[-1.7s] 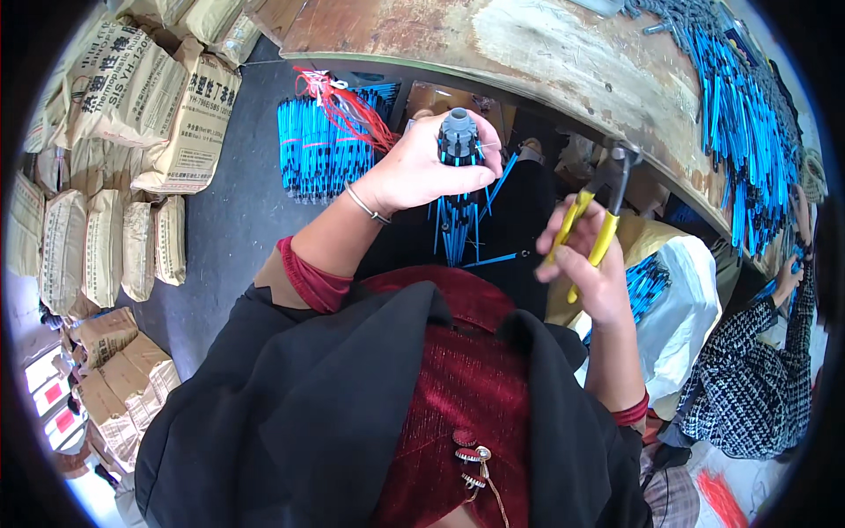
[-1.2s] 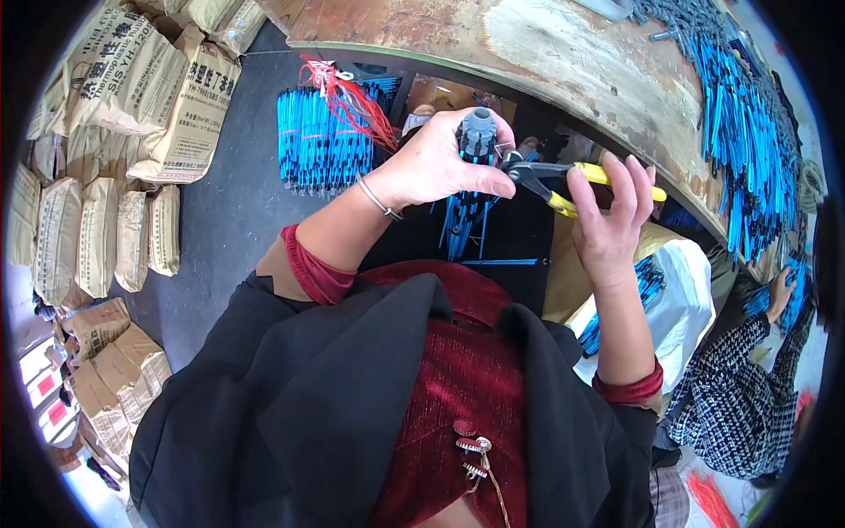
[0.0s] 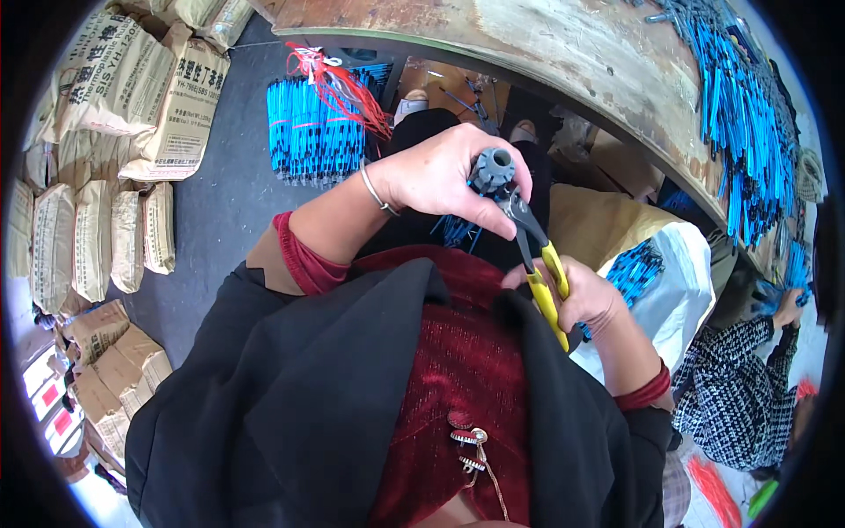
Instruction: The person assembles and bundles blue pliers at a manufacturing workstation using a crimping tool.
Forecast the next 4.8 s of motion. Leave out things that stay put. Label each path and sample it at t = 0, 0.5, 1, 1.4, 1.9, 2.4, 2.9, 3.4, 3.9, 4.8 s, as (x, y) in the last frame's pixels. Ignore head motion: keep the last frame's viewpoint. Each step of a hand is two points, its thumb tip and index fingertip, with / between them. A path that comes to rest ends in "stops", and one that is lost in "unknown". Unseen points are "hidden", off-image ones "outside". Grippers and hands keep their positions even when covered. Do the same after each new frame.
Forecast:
yellow-handled cutting pliers: (537, 257) (532, 251) (551, 221) (556, 225) (622, 113) (630, 90) stops
bundle of blue umbrella ribs: (473, 205) (465, 203) (471, 194) (467, 196) (445, 175) (394, 160) (520, 212) (561, 211) (595, 259) (508, 255)
left hand: (504, 231)/(521, 189) (497, 229)/(515, 190) (512, 215)/(516, 180) (499, 215)/(509, 181) (477, 178)/(502, 120) (358, 90)/(368, 82) (353, 85)/(394, 84) (455, 154)/(468, 187) (404, 171)/(399, 166) (479, 230)/(486, 237)
right hand: (567, 320)/(524, 271) (562, 322)/(518, 270) (571, 265)/(558, 201) (576, 278)/(564, 248) (624, 150)/(638, 118) (609, 173)/(623, 140) (535, 295)/(619, 164) (544, 216)/(587, 187) (605, 267)/(629, 226) (496, 258)/(517, 197)

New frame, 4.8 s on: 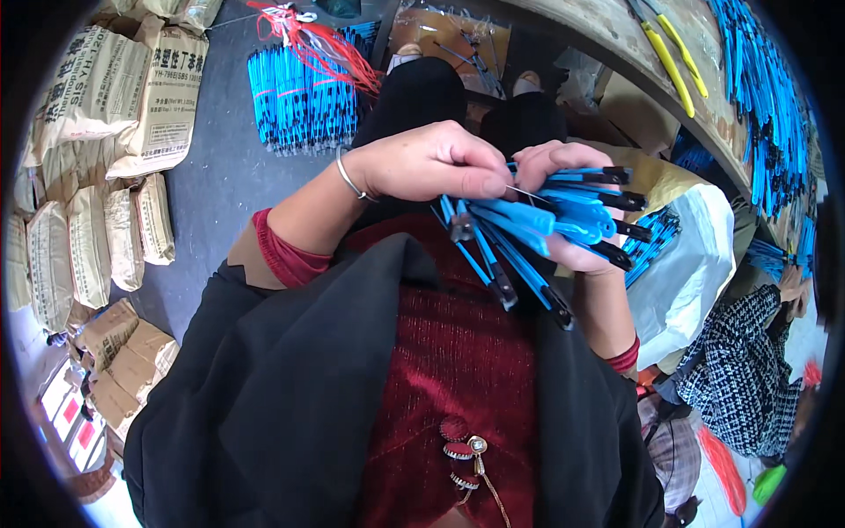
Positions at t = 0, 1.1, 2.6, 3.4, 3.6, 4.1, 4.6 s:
bundle of blue umbrella ribs: (531, 222) (523, 166) (504, 171) (523, 156) (510, 164) (507, 146) (534, 152)
left hand: (495, 191)/(502, 198) (493, 217)/(516, 141) (490, 186)/(501, 158) (531, 170)/(528, 155) (511, 175)/(511, 159) (518, 148)/(505, 136) (521, 180)/(558, 126)
right hand: (517, 225)/(542, 151) (486, 172)/(530, 108) (495, 179)/(505, 137) (497, 164)/(508, 142) (501, 165)/(509, 146) (486, 160)/(497, 147) (516, 164)/(524, 137)

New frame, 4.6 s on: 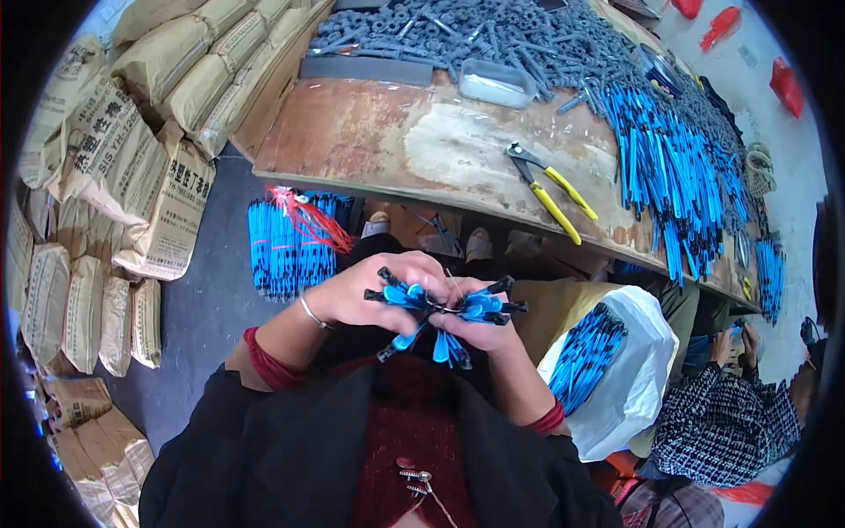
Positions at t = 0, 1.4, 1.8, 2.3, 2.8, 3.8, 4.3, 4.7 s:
bundle of blue umbrella ribs: (438, 312) (444, 304) (399, 322) (396, 313) (402, 303) (409, 289) (419, 293) (433, 304)
small grey notched plastic hub: hidden (438, 216) (401, 278) (395, 292) (406, 283) (415, 272) (418, 287) (428, 291)
left hand: (422, 332)/(444, 294) (432, 228)/(444, 198) (388, 288)/(407, 258) (377, 294)/(400, 259) (386, 285)/(405, 261) (378, 286)/(417, 257) (405, 307)/(417, 280) (426, 301)/(433, 281)
right hand: (433, 319)/(438, 300) (438, 319)/(454, 306) (401, 339)/(414, 321) (396, 329)/(414, 312) (399, 319)/(415, 297) (406, 297)/(427, 277) (409, 308)/(429, 283) (439, 312)/(442, 290)

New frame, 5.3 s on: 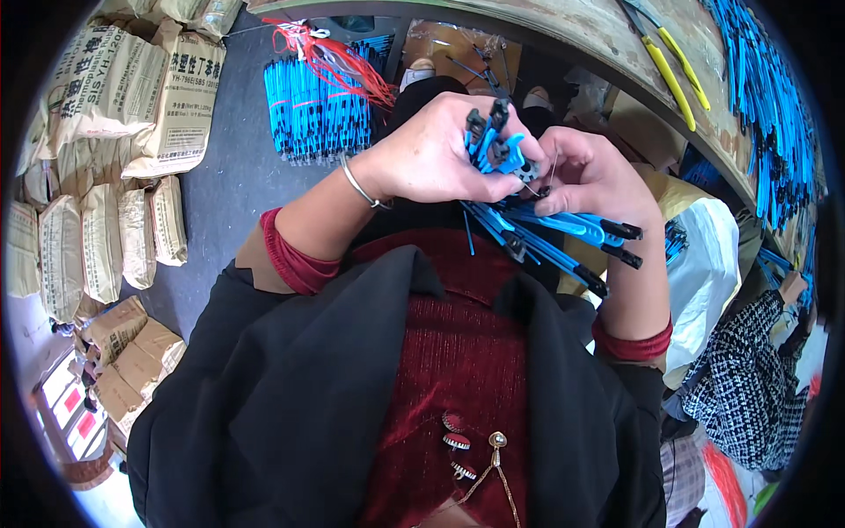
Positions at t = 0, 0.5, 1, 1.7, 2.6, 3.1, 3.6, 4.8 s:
bundle of blue umbrella ribs: (526, 198) (532, 197) (537, 192) (538, 214) (503, 159) (494, 128) (491, 137) (477, 140)
small grey notched plastic hub: (526, 170) (536, 162) (537, 163) (538, 191) (506, 171) (504, 126) (490, 135) (472, 148)
left hand: (513, 183)/(531, 159) (527, 178)/(536, 152) (527, 178)/(546, 142) (520, 198)/(561, 149) (493, 182)/(557, 109) (454, 98)/(467, 43) (480, 158)/(473, 120) (476, 174)/(457, 139)
right hand: (539, 209)/(538, 175) (538, 184)/(562, 158) (540, 177)/(547, 137) (538, 218)/(532, 155) (511, 198)/(478, 112) (488, 155)/(495, 103) (474, 161)/(491, 101) (507, 154)/(504, 129)

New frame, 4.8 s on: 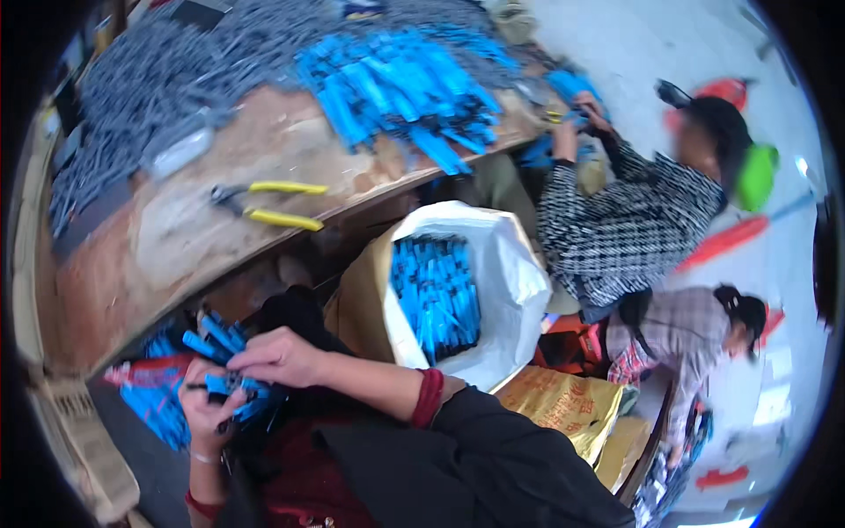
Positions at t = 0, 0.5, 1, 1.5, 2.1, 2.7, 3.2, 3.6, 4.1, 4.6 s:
bundle of blue umbrella ribs: (231, 376) (244, 361) (251, 357) (251, 363) (242, 338) (258, 334) (261, 331) (257, 342) (256, 351) (243, 372)
small grey notched plastic hub: (232, 383) (245, 368) (248, 361) (251, 365) (241, 344) hidden hidden hidden (260, 355) (240, 379)
left hand: (247, 394)/(226, 381) (258, 381)/(231, 371) (258, 383)/(231, 363) (260, 382)/(241, 360) (263, 365)/(241, 343) (273, 357)/(255, 335) (273, 349)/(260, 338) (275, 360)/(264, 344) (271, 365)/(259, 351) (261, 381)/(253, 367)
right hand: (249, 369)/(233, 361) (255, 367)/(243, 358) (264, 378)/(253, 364) (263, 381)/(265, 374) (268, 354)/(273, 348) (274, 353)/(274, 349) (288, 345)/(274, 321) (283, 345)/(253, 339) (278, 354)/(278, 354) (282, 367)/(269, 366)

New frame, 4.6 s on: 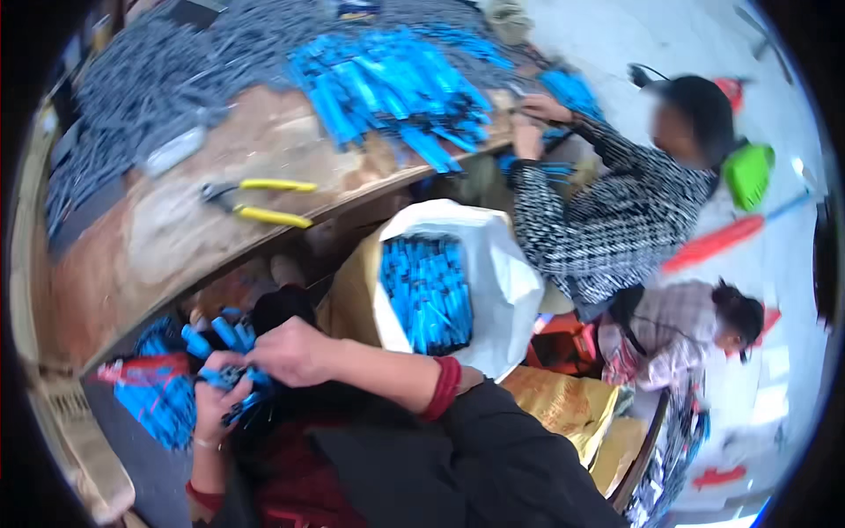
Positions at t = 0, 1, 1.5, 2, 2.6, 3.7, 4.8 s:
yellow-handled cutting pliers: (255, 201) (255, 201) (250, 191) (319, 246) (312, 328) (311, 346) (304, 411)
bundle of blue umbrella ribs: (231, 370) (230, 379) (239, 383) (235, 363) (232, 355) (238, 354) (232, 396)
small grey notched plastic hub: (228, 376) (212, 370) (225, 382) (221, 367) (228, 363) (237, 361) (228, 403)
left hand: (250, 378)/(242, 364) (227, 385)/(218, 359) (251, 384)/(242, 375) (242, 368)/(232, 360) (249, 368)/(241, 359) (260, 371)/(254, 353) (253, 411)/(248, 392)
right hand: (271, 364)/(257, 364) (280, 201)/(282, 163) (261, 216)/(262, 169) (287, 304)/(277, 239) (327, 358)/(308, 302) (336, 344)/(317, 325) (347, 431)/(304, 425)

